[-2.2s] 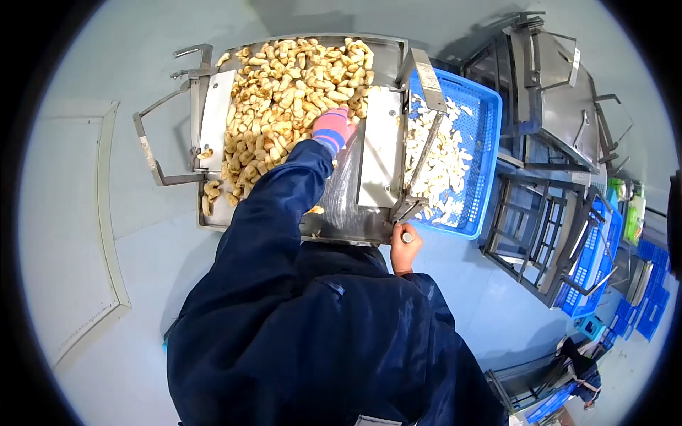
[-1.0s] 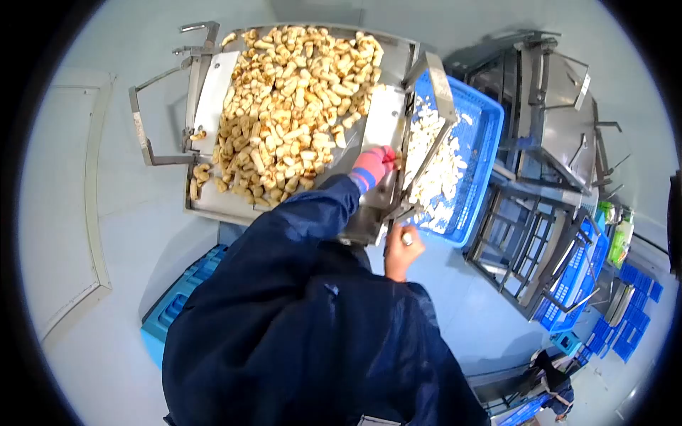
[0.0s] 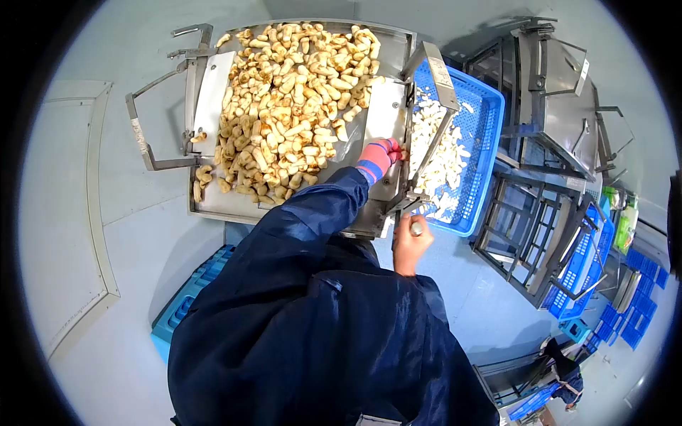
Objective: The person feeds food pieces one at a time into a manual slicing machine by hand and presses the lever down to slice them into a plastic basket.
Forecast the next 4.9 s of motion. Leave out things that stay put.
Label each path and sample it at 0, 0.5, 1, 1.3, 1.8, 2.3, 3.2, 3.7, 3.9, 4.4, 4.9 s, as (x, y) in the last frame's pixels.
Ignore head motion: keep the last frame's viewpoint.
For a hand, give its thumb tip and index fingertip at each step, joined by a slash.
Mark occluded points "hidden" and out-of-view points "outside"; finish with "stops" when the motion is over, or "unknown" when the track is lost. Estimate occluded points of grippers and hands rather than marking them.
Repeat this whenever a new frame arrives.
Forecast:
metal slicer lever handle: (416, 227) (402, 231) (403, 231) (403, 231) (408, 230) (413, 229) (414, 229) (409, 231) (406, 231) stops
pale yellow root piece: (341, 132) (341, 132) (359, 133) (370, 134) (397, 156) (398, 157) (400, 154) (403, 153) (402, 155) (408, 153) hidden
left hand: (398, 156)/(397, 154) (397, 154)/(397, 153) (344, 130)/(344, 125) (367, 142)/(362, 129) (394, 152)/(397, 149) (394, 163)/(396, 151) (398, 164)/(400, 150) (399, 159)/(402, 146) (397, 158)/(400, 149) (409, 153)/(404, 148) (377, 149)/(376, 143)

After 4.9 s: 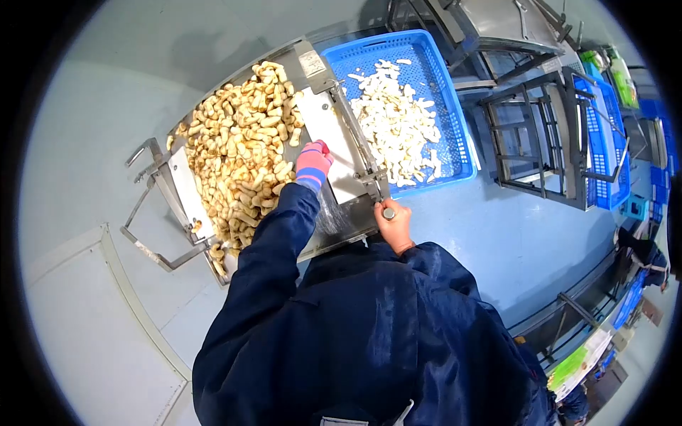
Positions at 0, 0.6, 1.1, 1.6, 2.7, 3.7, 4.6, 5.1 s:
pale yellow root piece: (295, 136) (303, 138) (354, 147) (355, 146) hidden hidden hidden hidden
pale yellow root piece: hidden hidden hidden (295, 121) (296, 105) (351, 148) (354, 146) (357, 140)
left hand: (332, 153)/(328, 149) (309, 142)/(298, 137) (353, 153)/(349, 142) (353, 152)/(352, 143) (300, 120)/(301, 113) (354, 155)/(347, 141) (352, 154)/(349, 142) (356, 138)/(352, 138)

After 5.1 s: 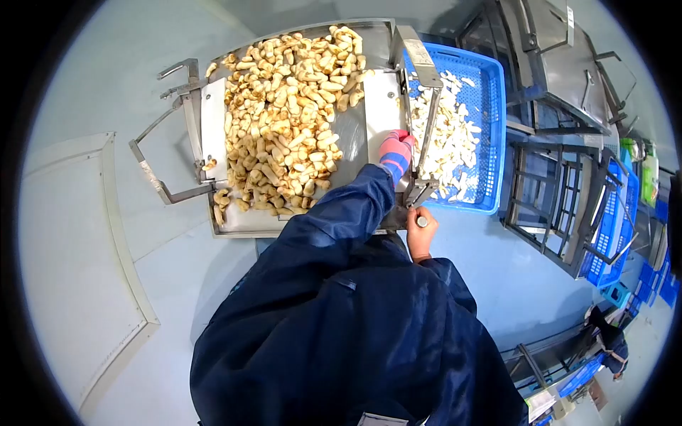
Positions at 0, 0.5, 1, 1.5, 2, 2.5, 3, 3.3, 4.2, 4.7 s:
pale yellow root piece: (342, 102) (341, 93) (402, 142) (405, 147) (406, 145) (407, 145) (410, 143) (408, 142) hidden hidden
pale yellow root piece: (355, 97) (355, 97) (355, 97) (355, 97) (355, 97) (355, 97) (355, 97) (355, 97) (398, 132) (404, 143)
left hand: (412, 138)/(407, 135) (350, 104)/(343, 96) (402, 146)/(400, 142) (404, 144)/(404, 141) (405, 144)/(406, 140) (404, 146)/(406, 140) (401, 147)/(403, 141) (403, 146)/(403, 139) (395, 138)/(402, 127) (400, 148)/(399, 137)

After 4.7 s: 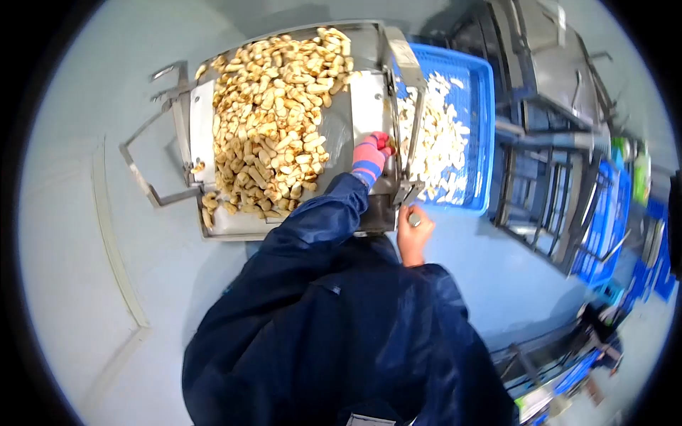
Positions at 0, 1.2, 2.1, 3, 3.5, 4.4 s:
left hand: (387, 149)/(386, 138) (390, 149)/(391, 143) (385, 90)/(375, 78) (390, 151)/(388, 143) (390, 150)/(390, 137) (388, 145)/(384, 133)

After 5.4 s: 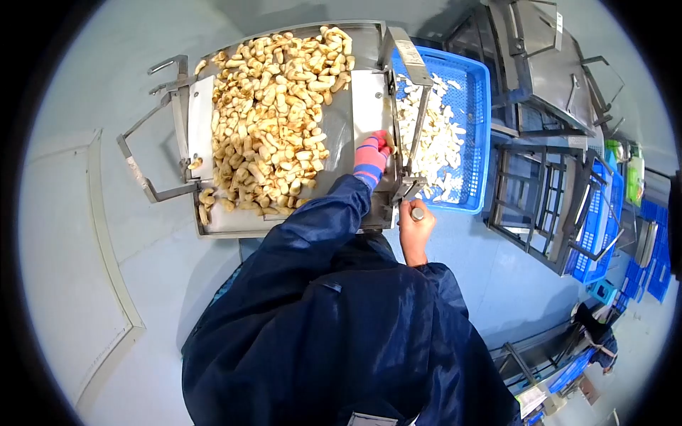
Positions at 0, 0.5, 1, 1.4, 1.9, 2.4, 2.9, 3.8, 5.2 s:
left hand: (387, 149)/(385, 134) (389, 150)/(389, 135) (388, 151)/(389, 135) (391, 147)/(389, 137) (322, 99)/(319, 84) (389, 144)/(383, 137) (387, 142)/(381, 132) (390, 146)/(390, 134) (315, 103)/(305, 90)

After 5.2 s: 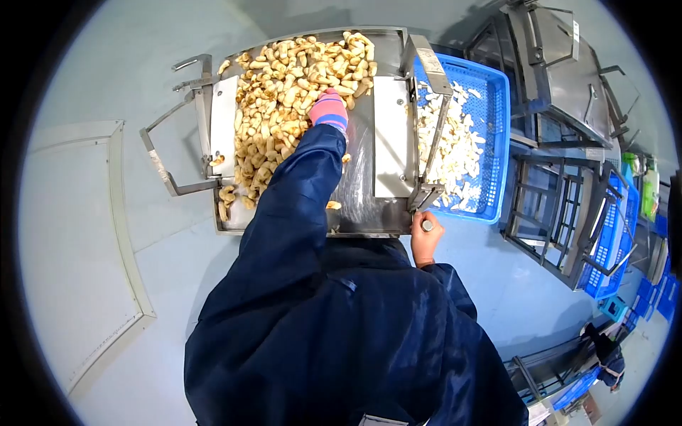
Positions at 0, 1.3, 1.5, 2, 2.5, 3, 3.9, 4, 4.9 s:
pale yellow root piece: (329, 92) (412, 148) (412, 147) (413, 146) hidden hidden hidden hidden hidden
left hand: (338, 108)/(328, 94) (409, 150)/(407, 146) (410, 153)/(409, 149) (410, 150)/(409, 148) (408, 146)/(409, 142) (325, 118)/(328, 111) (409, 144)/(408, 139) stops

